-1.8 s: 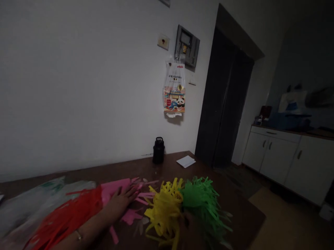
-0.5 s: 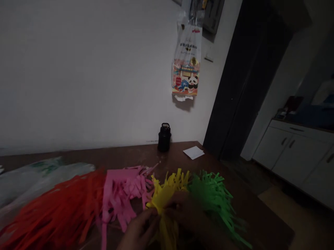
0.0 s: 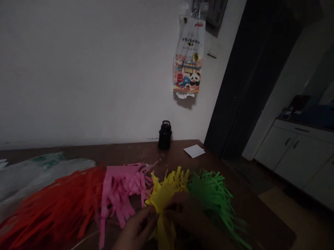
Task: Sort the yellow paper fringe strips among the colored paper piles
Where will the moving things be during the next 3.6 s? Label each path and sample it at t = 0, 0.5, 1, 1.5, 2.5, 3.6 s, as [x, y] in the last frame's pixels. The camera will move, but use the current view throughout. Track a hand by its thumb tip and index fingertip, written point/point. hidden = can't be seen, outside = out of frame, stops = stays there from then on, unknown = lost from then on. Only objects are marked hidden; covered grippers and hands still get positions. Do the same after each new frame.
yellow fringed paper sheet: [163, 199] [163, 200] [162, 200] [162, 200] [163, 203] [164, 215]
left hand: [160, 214]/[155, 227] [160, 215]/[152, 229] [159, 218]/[153, 231] [159, 218]/[152, 230] [157, 216]/[152, 229] [154, 219]/[157, 216]
right hand: [165, 215]/[164, 213] [173, 204]/[168, 204] [165, 219]/[164, 213] [164, 216]/[163, 215] [165, 207]/[167, 211] [158, 205]/[159, 195]

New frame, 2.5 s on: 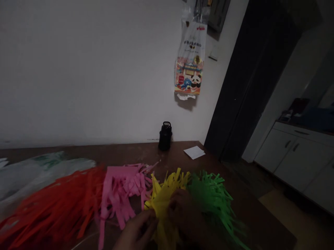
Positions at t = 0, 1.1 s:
yellow fringed paper sheet: [163, 204] [163, 217]
left hand: [157, 218]/[151, 231] [154, 221]/[157, 217]
right hand: [164, 208]/[167, 212] [158, 207]/[159, 196]

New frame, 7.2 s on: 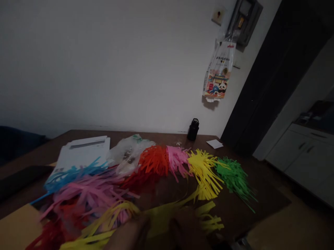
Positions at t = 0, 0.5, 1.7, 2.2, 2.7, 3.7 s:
right hand: [175, 219]/[173, 225] [164, 213]/[168, 216] [161, 219]/[164, 225] [162, 222]/[164, 226] [170, 213]/[171, 219] [153, 225]/[156, 225]

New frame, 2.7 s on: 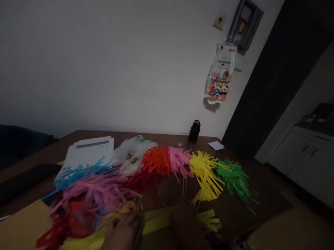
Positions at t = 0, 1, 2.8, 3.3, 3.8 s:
left hand: [135, 224]/[143, 221] [151, 225]/[150, 222] [148, 224]/[150, 217] [143, 226]/[147, 225] [150, 224]/[156, 226]
right hand: [171, 213]/[172, 219] [155, 223]/[158, 224] [163, 226]/[163, 226] [172, 217]/[169, 214] [161, 225]/[159, 223]

